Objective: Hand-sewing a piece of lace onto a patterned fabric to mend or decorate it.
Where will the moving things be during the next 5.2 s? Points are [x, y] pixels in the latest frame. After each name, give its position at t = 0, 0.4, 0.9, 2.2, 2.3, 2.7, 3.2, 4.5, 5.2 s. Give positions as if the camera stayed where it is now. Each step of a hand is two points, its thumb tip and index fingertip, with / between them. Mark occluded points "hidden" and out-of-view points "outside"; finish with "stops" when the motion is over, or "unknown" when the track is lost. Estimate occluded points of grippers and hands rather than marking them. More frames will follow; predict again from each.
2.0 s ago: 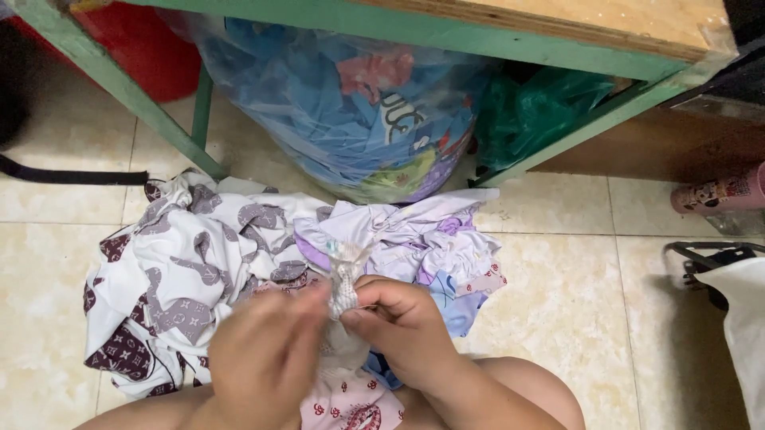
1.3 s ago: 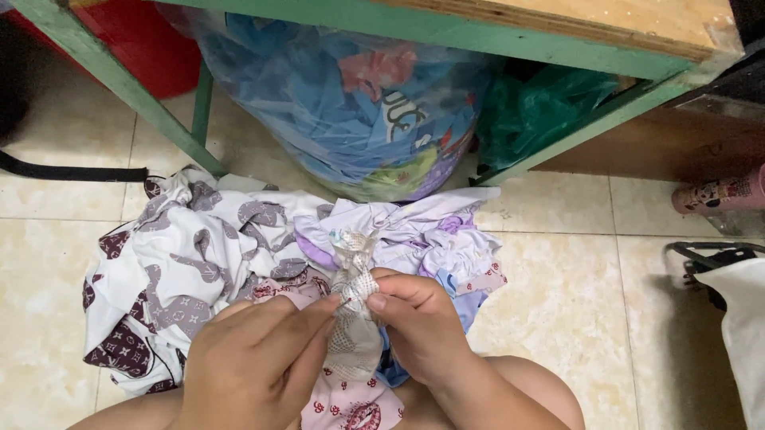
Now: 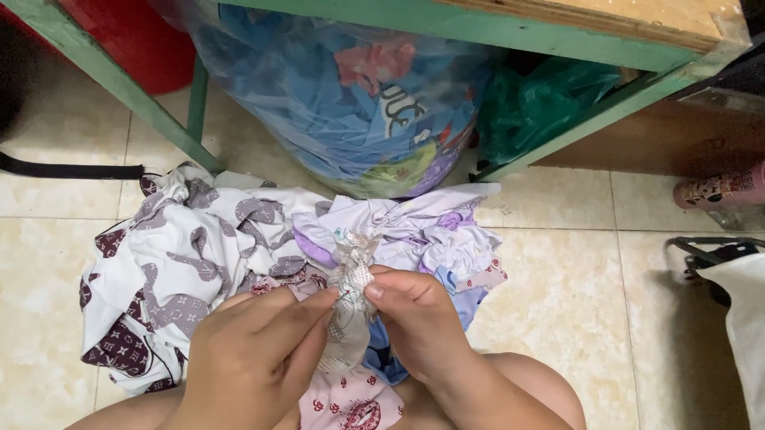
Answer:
left hand: [323, 311]/[335, 298] [326, 312]/[340, 295] [325, 319]/[332, 306] [326, 313]/[336, 298] [327, 313]/[335, 297] [327, 313]/[338, 297] [319, 315]/[333, 294] [347, 324]/[349, 314] [329, 305]/[322, 322]
right hand: [368, 288]/[355, 298] [367, 289]/[358, 299] [367, 284]/[360, 297] [369, 282]/[368, 301] [369, 282]/[370, 301] [367, 284]/[362, 299] [365, 283]/[359, 293] [359, 285]/[343, 293] [355, 305]/[354, 317]

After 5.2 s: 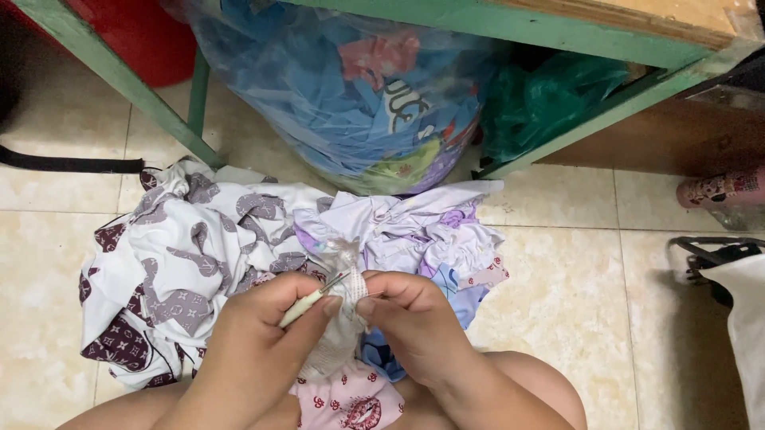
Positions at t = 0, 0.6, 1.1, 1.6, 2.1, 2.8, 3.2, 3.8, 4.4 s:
grey-white checked fabric scrap: [344, 303] [354, 292] [355, 290] [353, 284] [330, 316] [353, 291] stops
left hand: [333, 302]/[325, 319] [333, 326]/[345, 296] [334, 324]/[348, 297] [340, 333]/[360, 308] [205, 261]/[208, 249] [332, 318]/[342, 302] stops
right hand: [359, 302]/[358, 315] [371, 296]/[365, 302] [370, 297]/[361, 295] [363, 297]/[359, 305] [353, 304]/[356, 318] [372, 293]/[372, 294] [371, 295]/[371, 292] [373, 291]/[371, 287] [373, 291]/[372, 284]

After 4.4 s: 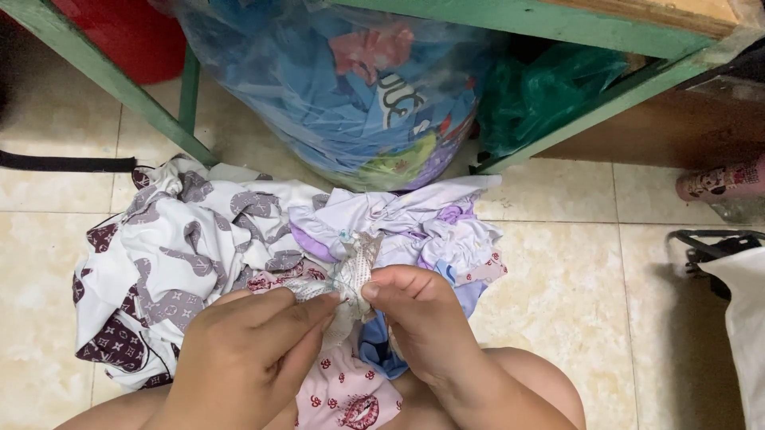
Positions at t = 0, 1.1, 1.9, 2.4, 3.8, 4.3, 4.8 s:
grey-white checked fabric scrap: [347, 290] [347, 292] [347, 291] [344, 300] [328, 305] [344, 297] [346, 299]
left hand: [326, 316]/[334, 302] [323, 318]/[339, 298] [323, 313]/[338, 297] [315, 308]/[338, 291] [262, 302]/[283, 285] [319, 312]/[335, 293] [321, 311]/[338, 294]
right hand: [368, 290]/[367, 284] [367, 289]/[364, 289] [367, 289]/[363, 291] [348, 309]/[346, 310] [365, 291]/[356, 291] [365, 291]/[365, 302] [365, 288]/[376, 313]

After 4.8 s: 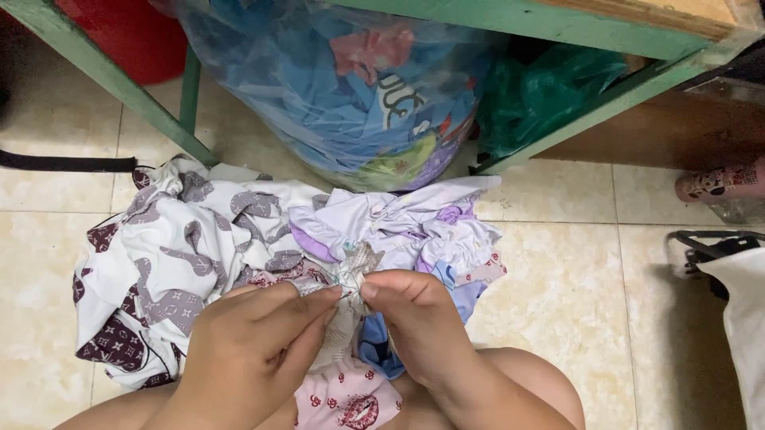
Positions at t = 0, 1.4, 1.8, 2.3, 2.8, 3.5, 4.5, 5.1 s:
grey-white checked fabric scrap: [345, 299] [340, 300] [332, 297] [343, 288] [334, 298] [339, 291] [319, 313] [338, 283]
left hand: [321, 311]/[338, 294] [313, 306]/[328, 281] [309, 318]/[322, 297] [328, 313]/[339, 296] [316, 307]/[331, 286] [324, 319]/[337, 301] [196, 256]/[197, 237] [328, 316]/[340, 295]
right hand: [364, 288]/[376, 313] [362, 291]/[360, 307] [363, 285]/[368, 309] [365, 284]/[373, 310] [352, 302]/[357, 302] [363, 295]/[357, 297] [361, 296]/[355, 298] [370, 290]/[366, 289]

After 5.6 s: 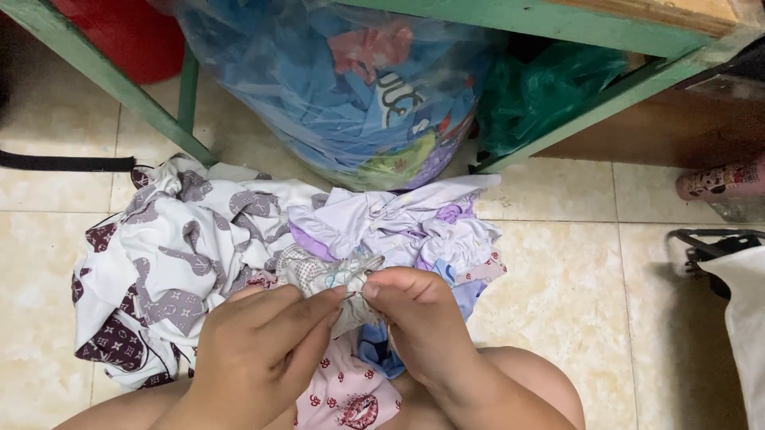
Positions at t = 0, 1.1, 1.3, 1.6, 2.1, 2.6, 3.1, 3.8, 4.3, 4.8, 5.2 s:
grey-white checked fabric scrap: [336, 282] [335, 279] [334, 278] [334, 278] [334, 295] [333, 287] [335, 285] [337, 281] [335, 280] [330, 271] [326, 296]
left hand: [326, 312]/[342, 292] [328, 317]/[340, 296] [329, 314]/[340, 296] [329, 313]/[341, 294] [314, 305]/[327, 283] [321, 319]/[333, 302] [324, 314]/[332, 295] [323, 307]/[338, 289] [323, 305]/[334, 283] [327, 309]/[333, 292] [284, 299]/[287, 280]
right hand: [370, 288]/[367, 296] [369, 287]/[367, 284] [370, 289]/[364, 285] [368, 290]/[365, 286] [356, 300]/[353, 302] [361, 294]/[359, 286] [362, 294]/[359, 286] [360, 296]/[358, 296] [361, 298]/[358, 292] [380, 298]/[353, 300] [352, 307]/[355, 311]

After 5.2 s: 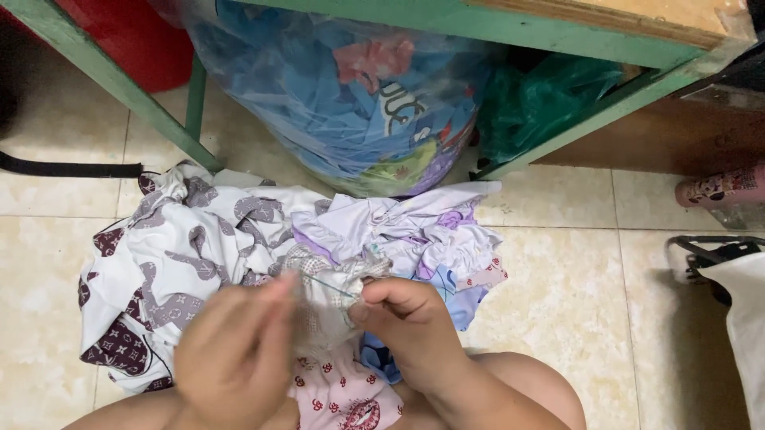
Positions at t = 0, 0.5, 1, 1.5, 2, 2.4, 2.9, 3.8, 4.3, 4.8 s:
grey-white checked fabric scrap: [329, 299] [331, 287] [333, 285] [330, 303] [329, 282] [333, 282] [331, 281] [327, 315] [340, 295] [338, 294]
left hand: [288, 301]/[292, 282] [328, 326]/[338, 301] [329, 317]/[335, 296] [297, 305]/[308, 280] [330, 324]/[339, 302] [328, 320]/[338, 292] [331, 316]/[341, 290] [121, 231]/[130, 215] [327, 316]/[333, 290] [329, 316]/[334, 289]
right hand: [354, 310]/[357, 314] [364, 301]/[359, 298] [364, 303]/[359, 294] [359, 304]/[353, 303] [363, 298]/[356, 291] [364, 296]/[358, 301] [361, 298]/[355, 296] [358, 304]/[351, 295] stops

